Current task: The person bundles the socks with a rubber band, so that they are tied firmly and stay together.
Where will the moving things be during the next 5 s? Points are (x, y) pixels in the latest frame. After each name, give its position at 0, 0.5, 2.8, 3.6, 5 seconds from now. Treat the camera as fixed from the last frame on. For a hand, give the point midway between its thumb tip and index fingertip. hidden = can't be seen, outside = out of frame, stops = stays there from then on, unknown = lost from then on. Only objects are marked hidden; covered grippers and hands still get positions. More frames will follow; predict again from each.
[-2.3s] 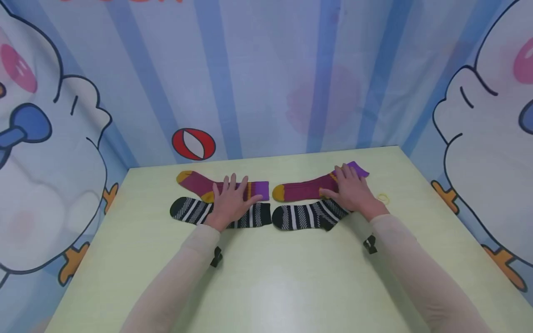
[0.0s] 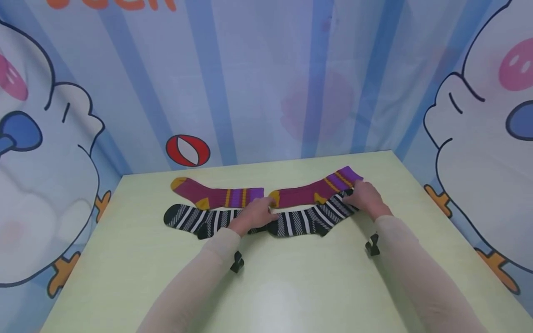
black and white striped sock: (315, 219) (314, 220) (311, 223) (291, 231) (266, 252)
left hand: (277, 207) (277, 210) (274, 210) (251, 213) (222, 242)
right hand: (342, 191) (343, 189) (349, 199) (330, 209) (315, 231)

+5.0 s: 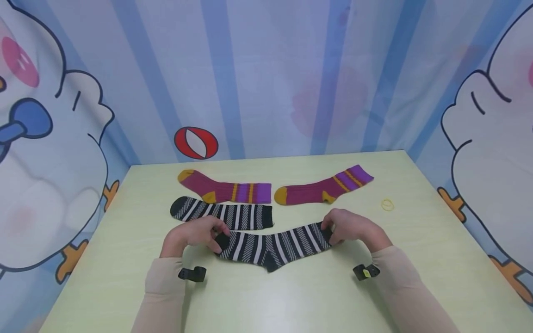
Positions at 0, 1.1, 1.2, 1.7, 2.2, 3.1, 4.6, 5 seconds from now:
left hand: (228, 237) (224, 237) (224, 237) (224, 237) (224, 237) (213, 202) (181, 189) (186, 193)
right hand: (322, 231) (323, 234) (323, 234) (323, 234) (323, 233) (291, 212) (266, 206) (264, 206)

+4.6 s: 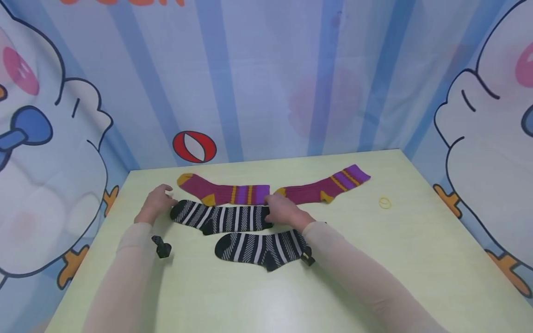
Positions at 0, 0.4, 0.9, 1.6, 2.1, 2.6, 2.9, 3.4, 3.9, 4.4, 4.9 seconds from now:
black and white striped sock: (217, 219) (216, 220) (217, 220) (217, 219) (217, 219) (220, 216) (227, 214) (247, 214) (263, 225) (273, 233) (274, 243)
left hand: (181, 192) (185, 196) (185, 202) (185, 203) (184, 203) (184, 196) (190, 193) (208, 196) (218, 205) (225, 218) (228, 231)
right hand: (265, 207) (264, 208) (263, 210) (263, 210) (263, 212) (266, 206) (273, 203) (294, 202) (311, 205) (322, 209) (324, 218)

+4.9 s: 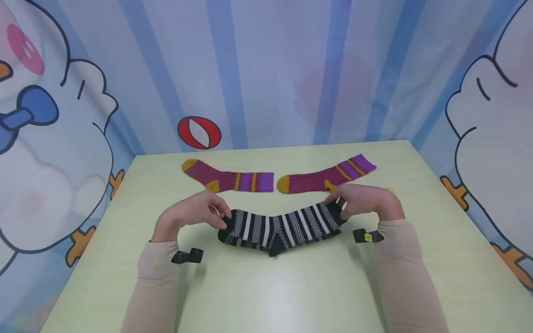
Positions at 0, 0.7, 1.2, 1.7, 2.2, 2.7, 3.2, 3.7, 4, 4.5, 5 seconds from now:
right hand: (327, 207) (322, 214) stops

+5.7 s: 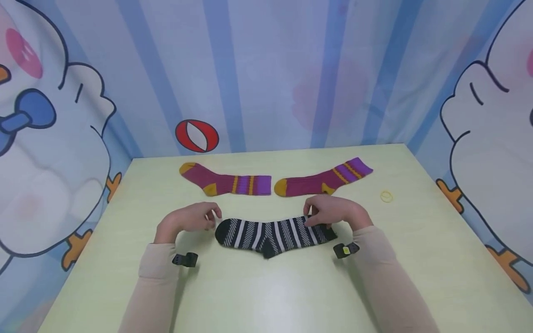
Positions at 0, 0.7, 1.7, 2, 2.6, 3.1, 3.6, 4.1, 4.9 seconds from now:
left hand: (221, 218) (220, 191) (197, 169) stops
right hand: (302, 216) (266, 196) (259, 183) (257, 184) (258, 187) (260, 185) (262, 184) stops

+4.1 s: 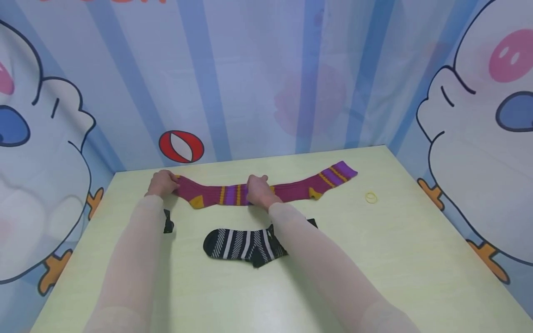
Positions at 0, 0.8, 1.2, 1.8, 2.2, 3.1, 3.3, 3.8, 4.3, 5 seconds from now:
maroon sock with purple cuff: (208, 195) (209, 195) (209, 195) (209, 194) (209, 194) (212, 194) (219, 193) (230, 204) (252, 229) (260, 243)
left hand: (184, 183) (184, 181) (185, 181) (183, 180) (182, 178) (178, 173) (182, 175) (192, 181) (211, 203) (221, 220)
right hand: (251, 190) (253, 192) (253, 192) (251, 195) (251, 195) (257, 188) (265, 183) (279, 192) (301, 212) (309, 220)

